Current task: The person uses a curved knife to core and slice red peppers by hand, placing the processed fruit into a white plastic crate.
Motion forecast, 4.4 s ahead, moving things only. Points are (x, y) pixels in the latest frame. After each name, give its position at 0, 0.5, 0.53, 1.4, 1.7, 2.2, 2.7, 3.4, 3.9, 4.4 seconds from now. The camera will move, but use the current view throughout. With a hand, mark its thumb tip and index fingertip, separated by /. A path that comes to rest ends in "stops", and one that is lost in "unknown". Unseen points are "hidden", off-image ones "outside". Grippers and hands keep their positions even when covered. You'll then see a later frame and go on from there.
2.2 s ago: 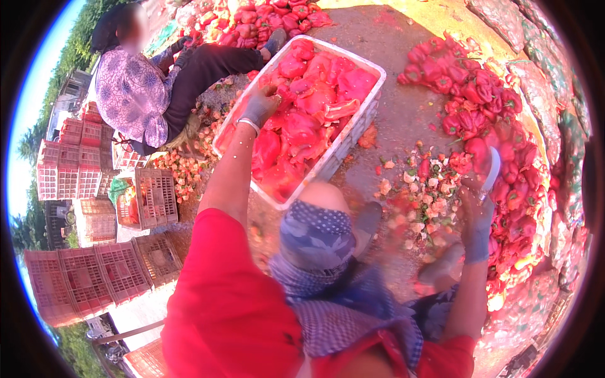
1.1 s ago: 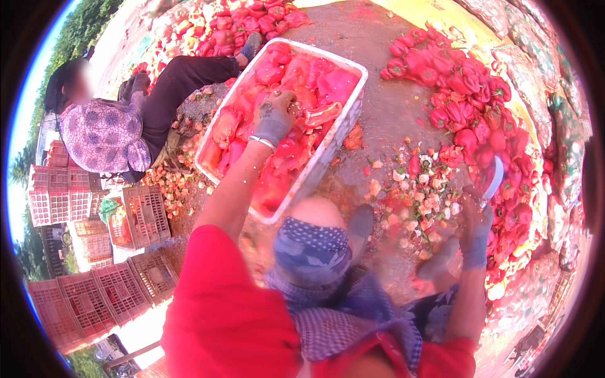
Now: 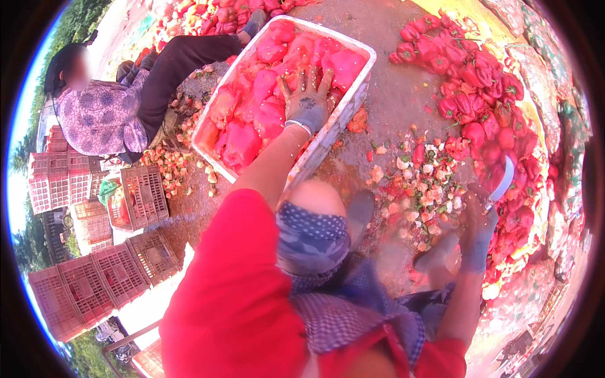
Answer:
curved knife: (503, 183) (506, 185) (506, 186) (505, 191) (504, 187) (532, 218) (524, 239) (510, 228) (483, 197) (480, 186)
left hand: (335, 94)/(329, 69) (289, 131)/(287, 101) (289, 131)/(286, 101) (278, 160)/(271, 140) (286, 148)/(281, 130) (286, 149)/(288, 126) (271, 131)/(283, 114) (448, 110)/(442, 103) (399, 94)/(410, 94) (401, 109)/(409, 110)
right hand: (471, 194)/(472, 187) (475, 194)/(476, 187) (475, 194)/(476, 187) (475, 198)/(475, 192) (473, 197)/(473, 190) (505, 208)/(503, 202) (508, 231)/(505, 232) (499, 230)/(501, 231) (486, 208)/(489, 193) (465, 198)/(481, 186)

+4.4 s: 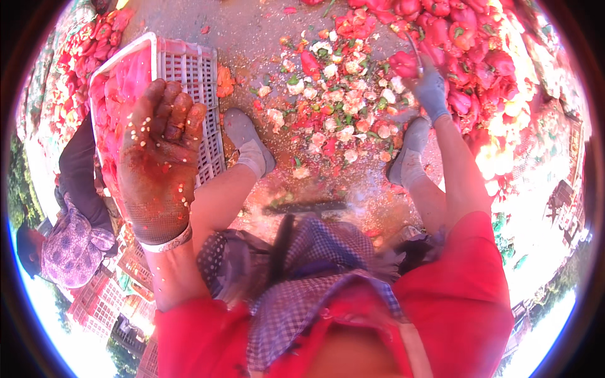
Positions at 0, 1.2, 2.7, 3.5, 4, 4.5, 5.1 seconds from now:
curved knife: (416, 54) (373, 115) (429, 115) (440, 97) (481, 99) (343, 86) (398, 77)
red bell pepper: (404, 64) (273, 131) (335, 170) (337, 153) (319, 164) (300, 142) (312, 158)
left hand: (133, 114)/(160, 87) (301, 135)/(243, 91) (334, 177)/(328, 114) (337, 156)/(336, 92) (276, 126)/(296, 94) (208, 76)/(255, 76) (242, 87)/(270, 80)
right hand: (405, 79)/(419, 54) (359, 168)/(376, 123) (359, 199)/(379, 109) (363, 170)/(374, 121) (375, 151)/(377, 123) (347, 142)/(358, 90) (351, 127)/(373, 97)

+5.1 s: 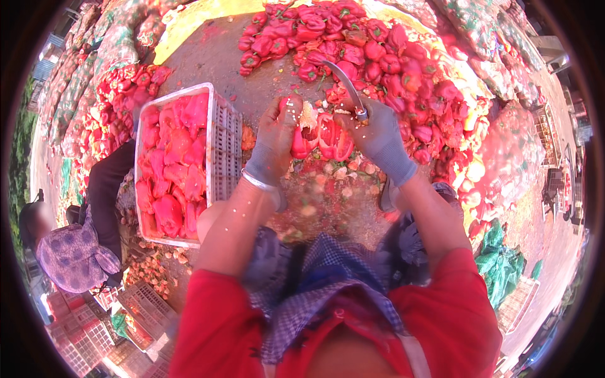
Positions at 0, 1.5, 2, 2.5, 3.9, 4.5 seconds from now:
curved knife: (352, 93) (342, 92) (347, 79) (338, 105) (357, 76) (340, 95)
red bell pepper: (321, 136) (326, 153) (330, 163) (349, 159) (214, 213) (194, 218)
left hand: (294, 96)/(301, 101) (317, 126)/(321, 117) (312, 134)/(315, 120) (327, 136)/(324, 122) (178, 186)/(156, 175) (182, 179)/(160, 174)
right hand: (337, 118)/(345, 105) (327, 128)/(334, 108) (345, 105)/(358, 76) (337, 131)/(340, 118) (340, 107)/(341, 103) (326, 120)/(329, 122)

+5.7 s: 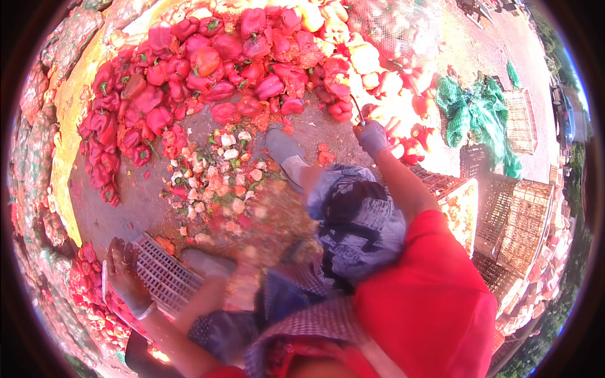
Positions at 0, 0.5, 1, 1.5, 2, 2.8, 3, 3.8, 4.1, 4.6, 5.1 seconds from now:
curved knife: (358, 110) (378, 52) (359, 51) (362, 46) (95, 146) (108, 257) (126, 225) (134, 255) (143, 257) stops
large orange-red bell pepper: (368, 85) (362, 60) (350, 54) (329, 63) (116, 235) (124, 286) (151, 264) (148, 280) (155, 281) (155, 277) (146, 271)
left hand: (115, 251)/(116, 241) (127, 236)/(126, 229) (136, 224)/(134, 218) (135, 234)/(132, 221) (112, 279)/(107, 227) (115, 268)/(102, 254) (133, 249)/(126, 240) (122, 258)/(117, 248) (129, 259)/(124, 248) (130, 254)/(121, 245) (116, 250)/(116, 247)
right hand: (355, 126)/(359, 127) (370, 61)/(379, 61) (343, 64)/(366, 50) (340, 64)/(344, 60) (132, 199)/(126, 175) (137, 271)/(112, 260) (158, 252)/(144, 233) (170, 295)/(145, 255) (180, 296)/(160, 265) (180, 292)/(163, 266) (172, 285)/(152, 263)

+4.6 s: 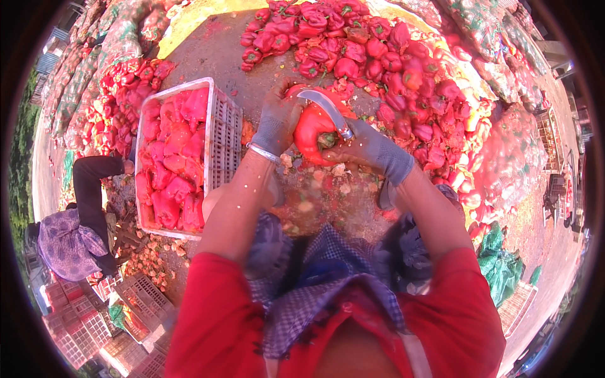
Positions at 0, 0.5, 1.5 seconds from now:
curved knife: (334, 112) (337, 113) (411, 83)
large orange-red bell pepper: (319, 127) (317, 117) (299, 92)
left hand: (305, 96)/(306, 84) (295, 80)/(291, 79) (257, 65)/(275, 62)
right hand: (326, 156)/(320, 132) (326, 145)/(328, 119) (368, 109)/(375, 88)

